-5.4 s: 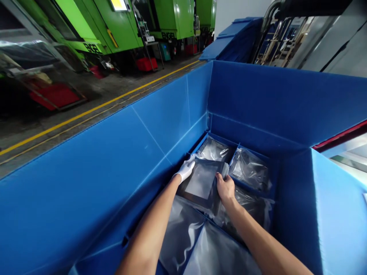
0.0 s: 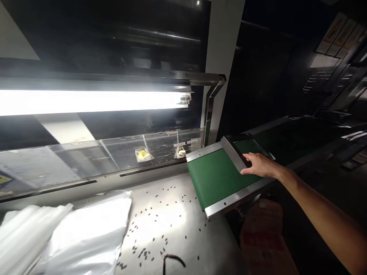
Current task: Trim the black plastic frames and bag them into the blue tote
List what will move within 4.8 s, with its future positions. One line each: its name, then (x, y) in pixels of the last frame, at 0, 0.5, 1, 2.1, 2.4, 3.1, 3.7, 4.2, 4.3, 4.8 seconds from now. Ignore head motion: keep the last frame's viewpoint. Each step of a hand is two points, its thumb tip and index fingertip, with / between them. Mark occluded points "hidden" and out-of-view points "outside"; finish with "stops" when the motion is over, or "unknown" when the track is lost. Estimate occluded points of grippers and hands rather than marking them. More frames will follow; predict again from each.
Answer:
black plastic frame: (245, 153) outside outside outside outside outside outside outside outside outside
right hand: (241, 172)/(242, 160) outside outside outside outside outside outside outside outside outside

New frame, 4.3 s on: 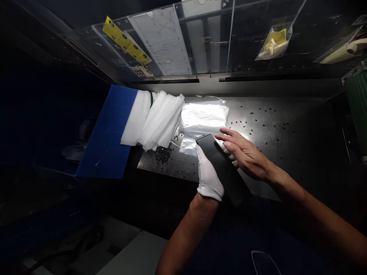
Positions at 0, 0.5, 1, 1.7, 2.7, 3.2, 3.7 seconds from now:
black plastic frame: (223, 170) (222, 170) (224, 166) (218, 155) (211, 152) (205, 163) (207, 161)
left hand: (199, 143)/(225, 136) (197, 144)/(226, 147) (200, 140)/(228, 144) (195, 129)/(218, 133) (202, 175)/(221, 178) (177, 136)/(207, 138) (181, 132)/(208, 139)
right hand: (224, 143)/(213, 136) (234, 135)/(222, 135) (237, 134)/(225, 143) (246, 166)/(231, 161) (223, 184)/(215, 154) (224, 201)/(214, 164) (223, 194)/(213, 162)

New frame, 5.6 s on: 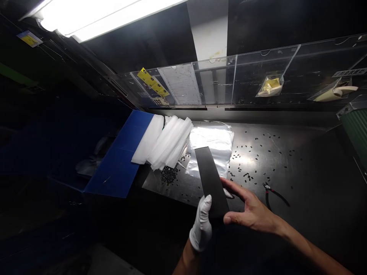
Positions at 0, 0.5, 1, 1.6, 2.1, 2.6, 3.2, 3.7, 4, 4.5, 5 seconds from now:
black plastic frame: (212, 183) (215, 190) (215, 196) (219, 197) (223, 200) (225, 203) (225, 201) (223, 199) (217, 193) (220, 195) (223, 197)
left hand: (208, 195)/(218, 195) (216, 204)/(218, 199) (195, 171)/(215, 173) (199, 163)/(217, 171) (205, 166)/(223, 166) (204, 169)/(228, 175) (204, 166)/(225, 174) (201, 167)/(223, 173) (198, 178)/(228, 182) unknown
right hand: (225, 219)/(219, 179) (228, 228)/(218, 189) (233, 236)/(220, 193) (238, 231)/(225, 197) (228, 181)/(218, 168) (235, 176)/(224, 166) (247, 182)/(236, 176) (245, 188)/(235, 183) (242, 186)/(232, 184) (237, 174)/(224, 178) (232, 183)/(223, 182)

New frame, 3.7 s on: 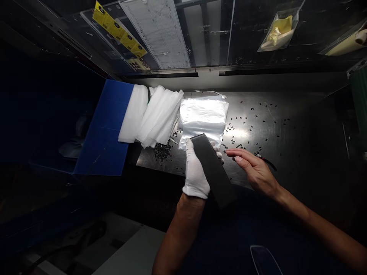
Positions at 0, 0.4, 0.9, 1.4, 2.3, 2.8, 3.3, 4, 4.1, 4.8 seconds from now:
black plastic frame: (213, 170) (206, 165) (209, 167) (213, 168) (216, 159) (220, 168) (209, 156) (210, 154) (212, 155) (227, 165)
left hand: (188, 139)/(214, 144) (184, 151)/(219, 152) unknown
right hand: (237, 158)/(227, 153) (234, 156)/(224, 155) (229, 144)/(214, 149) (224, 153)/(214, 154) (233, 151)/(226, 149) (230, 159)/(225, 156) (219, 141)/(213, 148) (219, 173)/(219, 151) (223, 167)/(224, 151) (264, 159)/(251, 161)

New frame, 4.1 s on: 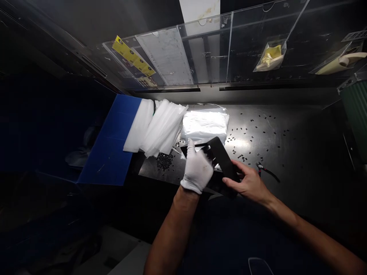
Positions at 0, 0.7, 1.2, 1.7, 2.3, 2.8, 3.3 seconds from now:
black plastic frame: (214, 167) (229, 177) (232, 176) (237, 173) (238, 175) (241, 176) (228, 178)
left hand: (193, 140)/(216, 141) (184, 170)/(201, 169) (187, 171)/(200, 169) (188, 171)/(201, 166) (186, 171)/(201, 166) (187, 173)/(201, 167) (188, 173)/(197, 165)
right hand: (225, 179)/(225, 162) (264, 171)/(252, 173) (274, 167)/(260, 170) (282, 163)/(267, 170) (288, 164)/(269, 170) (291, 166)/(271, 170) (284, 166)/(265, 171)

